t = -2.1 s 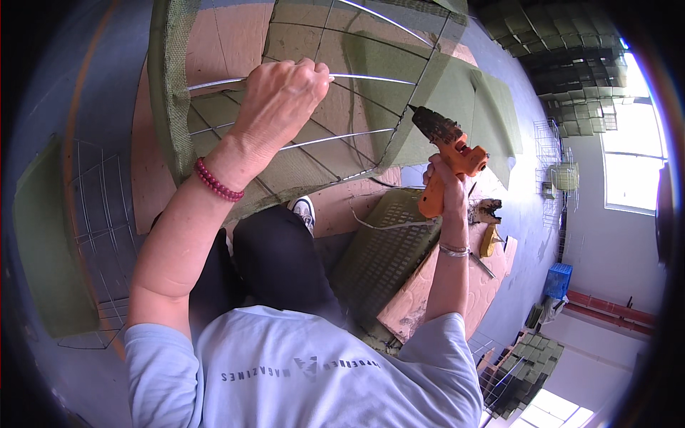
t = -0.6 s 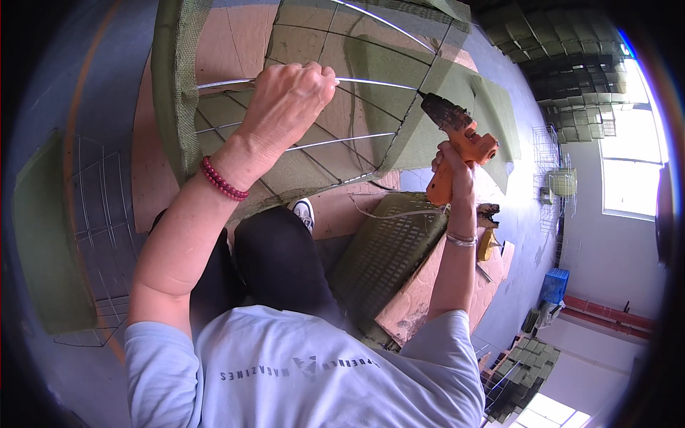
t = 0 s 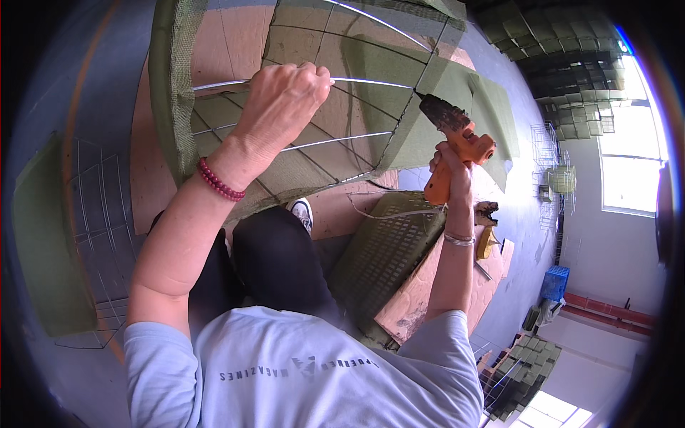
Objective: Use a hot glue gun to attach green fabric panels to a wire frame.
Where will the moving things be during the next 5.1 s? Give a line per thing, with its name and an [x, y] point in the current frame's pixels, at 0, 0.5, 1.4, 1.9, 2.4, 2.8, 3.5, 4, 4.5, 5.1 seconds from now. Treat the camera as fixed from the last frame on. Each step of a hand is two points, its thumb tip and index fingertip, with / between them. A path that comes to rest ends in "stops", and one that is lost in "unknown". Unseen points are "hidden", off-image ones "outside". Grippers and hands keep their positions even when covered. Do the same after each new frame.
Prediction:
orange hot glue gun: [459, 139] [459, 135] [462, 132] [494, 257] [483, 243] [470, 239] stops
wire frame box covered in green fabric: [307, 91] [302, 95] [308, 82] [293, 70] [293, 57] [274, 55] [327, 77] [316, 73] stops
left hand: [322, 79]/[311, 78] [318, 87]/[303, 89] [329, 69]/[314, 69] [318, 58]/[296, 64] [300, 41]/[275, 48] [276, 36]/[257, 41] outside/[300, 2] outside outside [321, 206]/[333, 195]
right hand: [441, 146]/[441, 144] [441, 142]/[444, 136] [444, 139]/[445, 134] [496, 252]/[490, 242] [482, 236]/[475, 230] [466, 235]/[448, 243] [452, 270]/[445, 274] [385, 360]/[375, 365] [363, 357]/[347, 357] [362, 351]/[354, 359]

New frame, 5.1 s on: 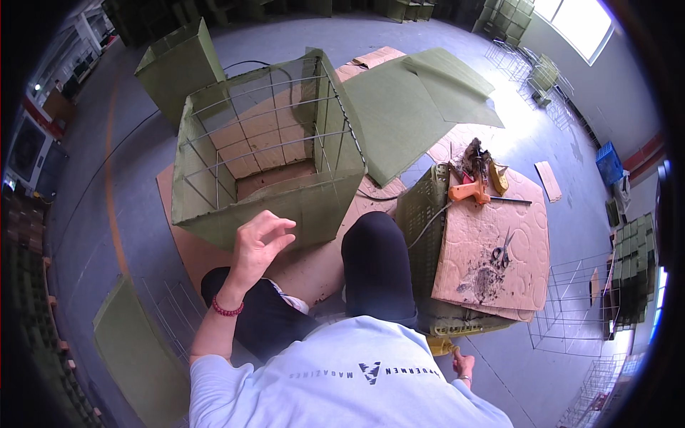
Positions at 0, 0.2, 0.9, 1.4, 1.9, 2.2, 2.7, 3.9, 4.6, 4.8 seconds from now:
wire frame box covered in green fabric: [270, 155] [270, 155] [270, 155] [270, 155] [270, 155] [270, 155] [270, 155] [259, 165] [258, 158] [246, 154]
left hand: [290, 237]/[292, 227] [303, 248]/[307, 239] [341, 261]/[341, 252] [318, 245]/[318, 235] [316, 252]/[317, 240] [303, 239]/[307, 220] [298, 212]/[289, 185] [306, 231]/[279, 212] [271, 193]/[246, 196] [236, 189]/[221, 197]
right hand: [457, 346]/[453, 357] [493, 316]/[490, 317] [336, 258]/[332, 256] [348, 222]/[338, 216] [328, 237]/[323, 228] [331, 217]/[318, 201] [315, 201]/[306, 173] [304, 217]/[313, 197] [284, 212]/[295, 188] [237, 213]/[257, 197]

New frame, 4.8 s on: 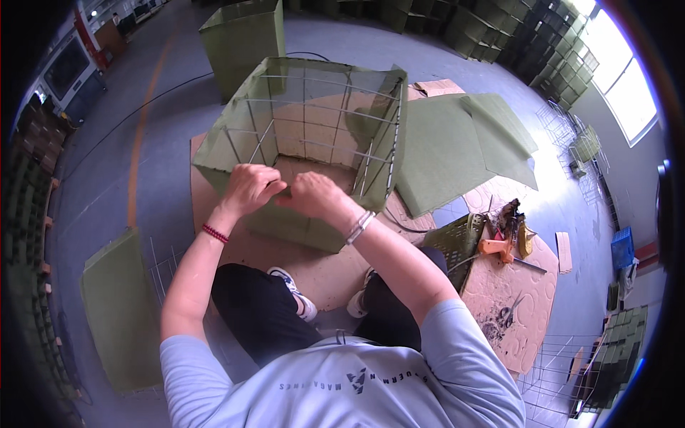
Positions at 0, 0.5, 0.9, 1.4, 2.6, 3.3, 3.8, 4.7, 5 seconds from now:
wire frame box covered in green fabric: [306, 150] [303, 157] [306, 152] [293, 158] [262, 171] [268, 170] [266, 170] [262, 170] [265, 164]
left hand: [290, 184]/[268, 186] [346, 217]/[340, 194] [364, 219]/[363, 196] [336, 211]/[312, 214] [255, 260]/[249, 258] [285, 240]/[273, 252] [269, 244]/[249, 255] [281, 234]/[279, 211] [290, 226]/[283, 225]
right hand: [280, 207]/[303, 196] [406, 161]/[408, 143] [380, 220]/[381, 191] [347, 247]/[339, 206] [295, 226]/[294, 204] [305, 222]/[297, 209] [277, 227]/[283, 225] [295, 232]/[290, 210] [288, 215]/[289, 210]

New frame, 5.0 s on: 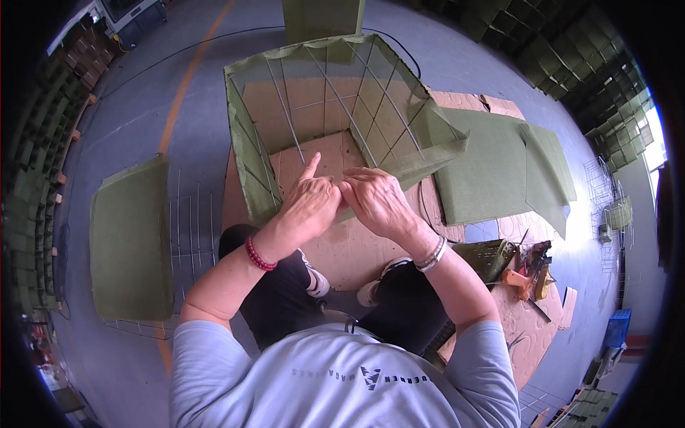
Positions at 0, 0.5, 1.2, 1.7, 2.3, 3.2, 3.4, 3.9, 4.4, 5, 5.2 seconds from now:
wire frame box covered in green fabric: [334, 126] [343, 134] [338, 132] [343, 136] [343, 130] [343, 131] [341, 130] [333, 141] [334, 135] [329, 140] [330, 142]
left hand: [339, 198]/[332, 194] [347, 207]/[344, 176] [377, 199]/[346, 191] [366, 194]/[369, 175] [367, 187]/[368, 181] [348, 189]/[342, 161] [356, 206]/[337, 176] [290, 208]/[276, 184] [327, 208]/[286, 213] [325, 216]/[282, 213] [326, 197]/[274, 214]
right hand: [344, 186]/[345, 181] [421, 167]/[417, 147] [353, 154]/[379, 173] [376, 193]/[392, 163] [384, 192]/[383, 180] [333, 158]/[362, 120] [329, 152]/[362, 123] [323, 159]/[327, 135] [306, 170]/[325, 174] [304, 171]/[328, 179] [287, 162]/[320, 173]

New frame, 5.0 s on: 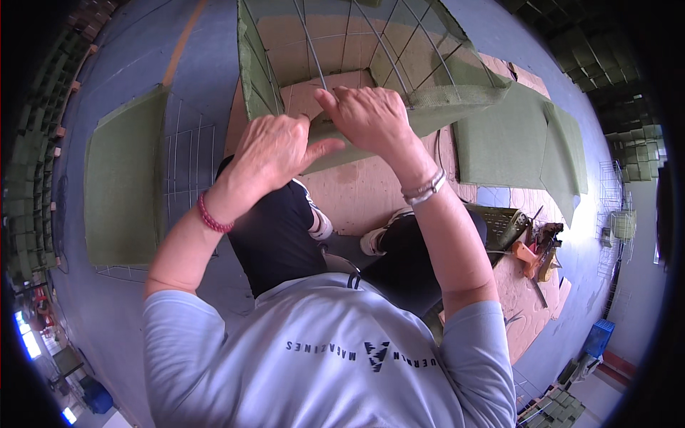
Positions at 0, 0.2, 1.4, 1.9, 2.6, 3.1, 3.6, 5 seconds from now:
wire frame box covered in green fabric: [353, 64] [354, 66] [346, 61] [363, 65] [375, 68] [368, 68] [375, 75] [397, 60]
left hand: [341, 145]/[290, 140] [346, 123]/[282, 140] [328, 167]/[289, 125] [374, 130]/[313, 136] [360, 112]/[315, 111] [326, 66]/[333, 68] [402, 95]/[353, 103] [384, 12]/[372, 31]
right hand: [322, 94]/[347, 107] [302, 82]/[338, 101] [344, 83]/[366, 102] [364, 55]/[377, 71] [348, 90]/[355, 93] [335, 90]/[343, 88] [398, 134]/[415, 143] [399, 86]/[411, 94]

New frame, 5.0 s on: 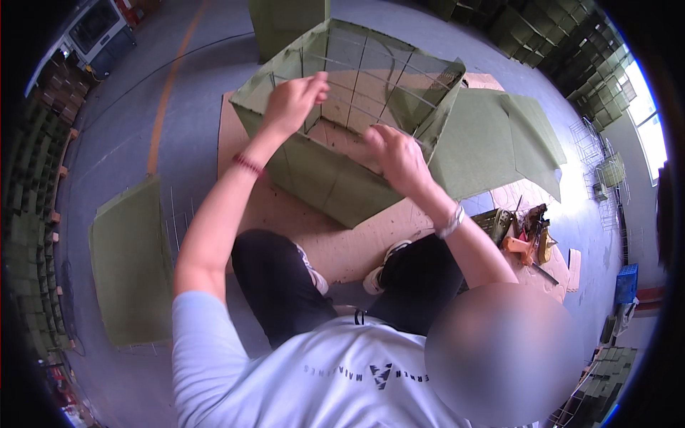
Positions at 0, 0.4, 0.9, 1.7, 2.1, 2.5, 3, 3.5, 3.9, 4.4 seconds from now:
orange hot glue gun: [524, 247] [524, 247] [524, 247] [524, 247] [524, 247] [524, 247] [524, 247] [520, 247] [543, 271] [541, 251]
wire frame box covered in green fabric: [348, 120] [345, 115] [356, 113] [351, 117] [360, 114] [363, 120] [369, 127] [379, 122] [363, 121] [358, 146]
left hand: [325, 82]/[321, 99] [325, 123]/[293, 144] [326, 84]/[325, 106] [312, 43]/[308, 62] [343, 57]/[334, 74] [349, 94]/[342, 94] [354, 84]/[347, 80] [375, 88]/[364, 86] [367, 87]/[357, 85] [358, 96]/[347, 94]
right hand: [354, 147]/[367, 148] [323, 179]/[359, 188] [401, 132]/[416, 112] [438, 150]/[449, 144] [427, 162]/[434, 156] [497, 200]/[507, 192] [514, 285]/[509, 283] [513, 233]/[510, 236] [542, 271]/[542, 261] [525, 270]/[526, 250]

